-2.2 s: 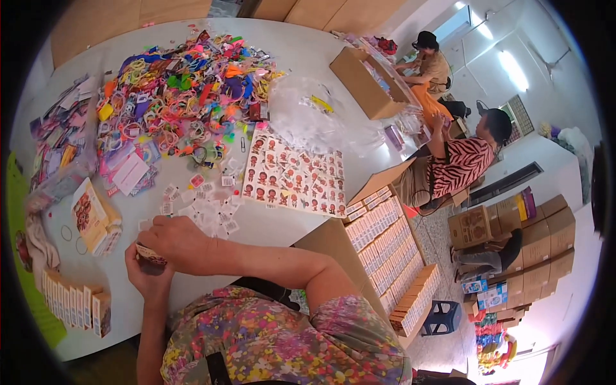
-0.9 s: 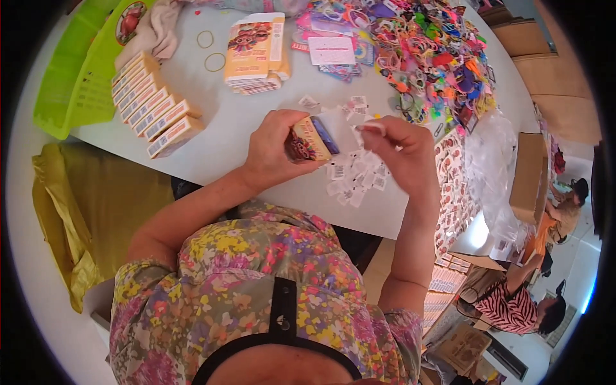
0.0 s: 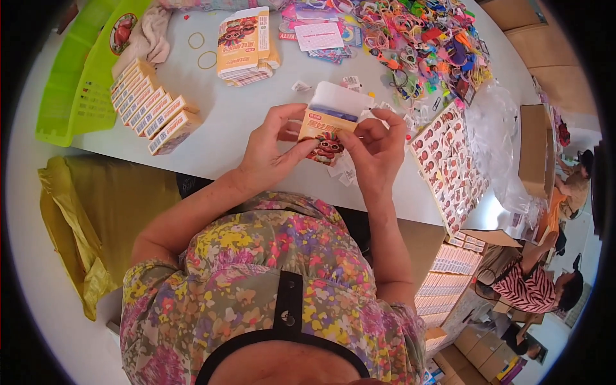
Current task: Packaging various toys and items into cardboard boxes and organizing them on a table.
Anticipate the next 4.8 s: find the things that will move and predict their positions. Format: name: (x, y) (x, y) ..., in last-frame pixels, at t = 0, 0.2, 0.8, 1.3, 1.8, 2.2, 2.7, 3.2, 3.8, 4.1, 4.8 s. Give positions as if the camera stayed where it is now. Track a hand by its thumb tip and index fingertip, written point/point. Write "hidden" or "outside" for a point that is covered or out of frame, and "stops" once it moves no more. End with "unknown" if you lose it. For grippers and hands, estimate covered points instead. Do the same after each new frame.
small orange printed carton: (329, 133) (312, 148) (301, 180) (310, 184) (265, 147) (176, 122) (180, 138) (175, 140) stops
small orange printed carton: (243, 40) (243, 40) (243, 40) (243, 40) (243, 40) (243, 40) (251, 41) (262, 137) (309, 145) (307, 156) (293, 184)
blue picture card: (334, 113) (316, 132) hidden hidden hidden hidden hidden hidden hidden hidden hidden
left hand: (313, 145)/(304, 104) (298, 161)/(291, 120) (287, 150)/(291, 147) (300, 170)/(303, 161) (258, 170)/(258, 143) (184, 136)/(183, 115) (191, 152)/(178, 121) (276, 168)/(296, 127) (315, 164)/(316, 149) (303, 164)/(292, 118) (280, 148)/(281, 141)
right hand: (342, 133)/(367, 112) (327, 154)/(341, 131) (319, 170)/(322, 163) (329, 174)/(328, 167) (330, 178)/(332, 153) (300, 113)/(303, 84) (276, 42)/(287, 30) (299, 141)/(301, 151) (328, 146)/(326, 141) (323, 159)/(341, 132) (313, 161)/(316, 151)

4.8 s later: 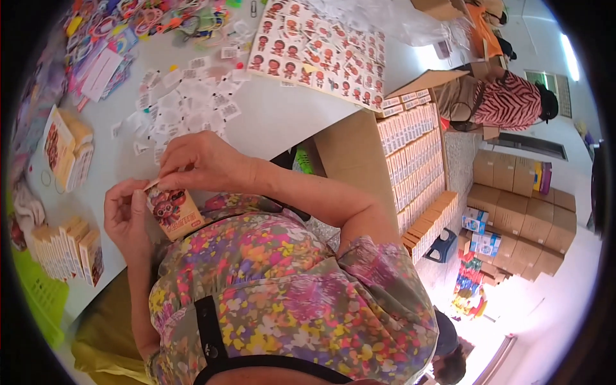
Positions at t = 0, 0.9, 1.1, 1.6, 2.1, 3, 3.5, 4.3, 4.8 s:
small orange printed carton: (174, 209) (175, 218) (158, 168) (127, 170) (128, 163) (128, 160) (130, 164) (132, 170) (133, 168)
small clear trinket packet: hidden hidden hidden hidden (230, 55) (232, 74) (237, 46) (128, 154) hidden
left hand: (142, 191)/(138, 185) (170, 221)/(162, 212) (159, 198)/(134, 162) (163, 188)/(118, 149) (164, 183)/(121, 147) (162, 178)/(117, 148) unknown
right hand: (167, 178)/(164, 167) (188, 208)/(177, 198) (180, 143)/(175, 135) (242, 31)/(239, 25) (235, 55)/(238, 51) (229, 79)/(228, 70) (238, 49)/(238, 40) (138, 152)/(136, 146) (151, 139)/(130, 138)

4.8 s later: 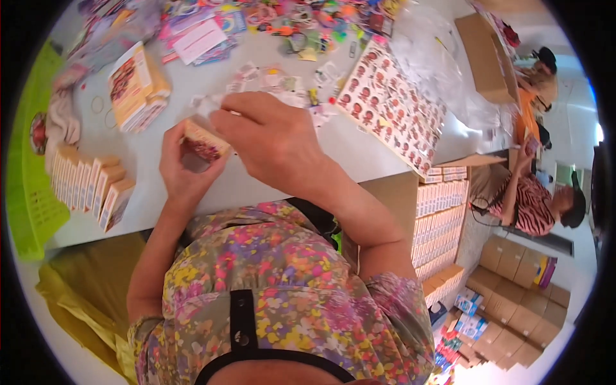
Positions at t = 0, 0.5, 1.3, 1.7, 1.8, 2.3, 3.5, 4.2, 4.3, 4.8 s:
small orange printed carton: (204, 142) (208, 136) (214, 137) (219, 137) (222, 140) (221, 137) (206, 134) (214, 129) (213, 129) (209, 127)
picture card with white back: (199, 40) (199, 40) (199, 40) (199, 40) (199, 40) (199, 40) (199, 40) (203, 31) (202, 28) (221, 93)
small cartoon sticker: hidden (399, 104) (284, 121) (318, 98) (306, 107) hidden hidden hidden hidden hidden
left hand: (222, 154)/(190, 120) (223, 154)/(190, 119) (231, 151)/(198, 114) (231, 152)/(202, 114) (233, 154)/(206, 116) (234, 151)/(203, 120) (231, 146)/(191, 117) (230, 145)/(193, 114) (228, 142)/(192, 111) (225, 139)/(188, 108)
right hand: (246, 128)/(230, 117) (399, 105)/(404, 101) (287, 131)/(285, 123) (304, 107)/(301, 101) (289, 116)/(283, 111) (237, 125)/(231, 114) (234, 137)/(231, 100) (203, 51)/(222, 40) (214, 40)/(230, 33) (270, 86)/(265, 79)

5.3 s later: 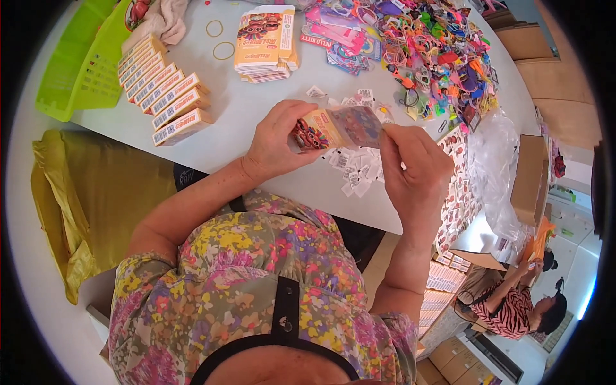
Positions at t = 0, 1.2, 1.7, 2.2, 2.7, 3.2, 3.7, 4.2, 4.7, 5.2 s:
small orange printed carton: (317, 132) (331, 150) (310, 183) (312, 189) (315, 185) (206, 141) (194, 95) (192, 120) stops
small orange printed carton: (264, 37) (264, 37) (264, 37) (264, 37) (264, 37) (264, 37) (277, 35) (311, 90) (309, 141) (324, 165)
picture card with white back: (355, 126) (341, 133) hidden hidden hidden hidden hidden hidden hidden hidden
left hand: (318, 143)/(312, 103) (317, 165)/(316, 118) (303, 180)/(309, 156) (312, 164)/(313, 157) (308, 189)/(312, 175) (215, 148)/(216, 132) (208, 117)/(214, 97) (234, 145)/(223, 102) (327, 180)/(343, 137) (321, 163)/(321, 132)
right hand: (390, 136)/(391, 131) (352, 152)/(379, 136) (331, 173)/(334, 161) (336, 174)/(334, 167) (336, 191)/(335, 180) (305, 126)/(305, 102) (293, 47)/(306, 27) (330, 105)/(328, 101) (349, 155)/(353, 146) (340, 163)/(339, 151)

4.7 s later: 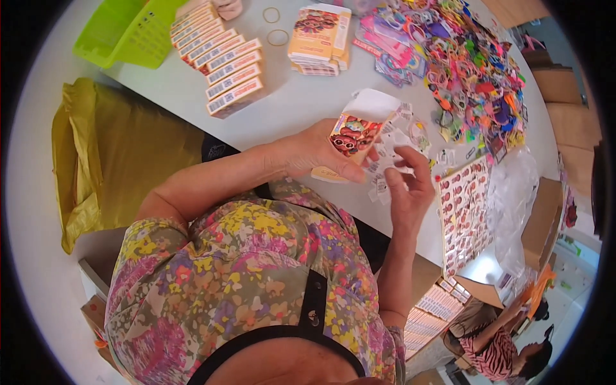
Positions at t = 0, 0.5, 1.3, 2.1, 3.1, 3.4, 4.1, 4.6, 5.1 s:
small orange printed carton: (354, 140) (359, 167) (349, 190) (335, 205) (354, 133) (353, 132) (351, 128) (362, 136) (364, 136)
left hand: (363, 181)/(382, 144) (356, 165)/(359, 136) (356, 165)/(359, 160) (334, 194)/(345, 183) (345, 169)/(357, 115) (345, 169)/(355, 112) (347, 165)/(353, 112) (354, 173)/(361, 120) (355, 179)/(364, 123)
right hand: (384, 162)/(388, 155) (373, 169)/(373, 157) (378, 174)/(377, 165) (353, 206)/(356, 192) (438, 158)/(448, 154) (443, 157)/(452, 154) (439, 201)/(446, 199) (391, 54)/(403, 40) (391, 67)/(399, 51)

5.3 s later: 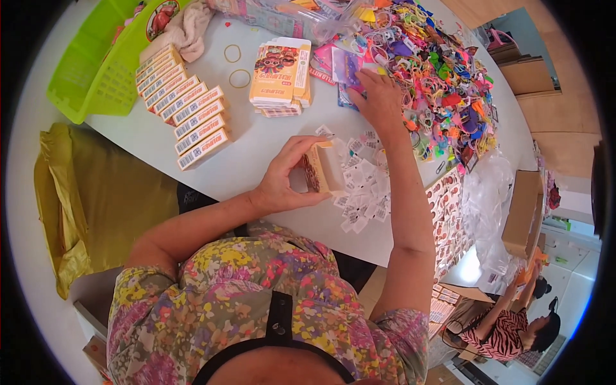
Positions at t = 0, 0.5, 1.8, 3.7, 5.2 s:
dark blue picture card: (347, 69) (335, 65) (372, 159) (354, 173) (324, 166)
left hand: (323, 196)/(322, 141) (324, 195)/(320, 142) (320, 182)/(322, 142) (322, 189)/(317, 146) (318, 192)/(312, 146)
right hand: (346, 92)/(357, 72) (333, 80)/(344, 68) (382, 165)/(394, 141) (366, 192)/(382, 198) (409, 174)/(418, 168)

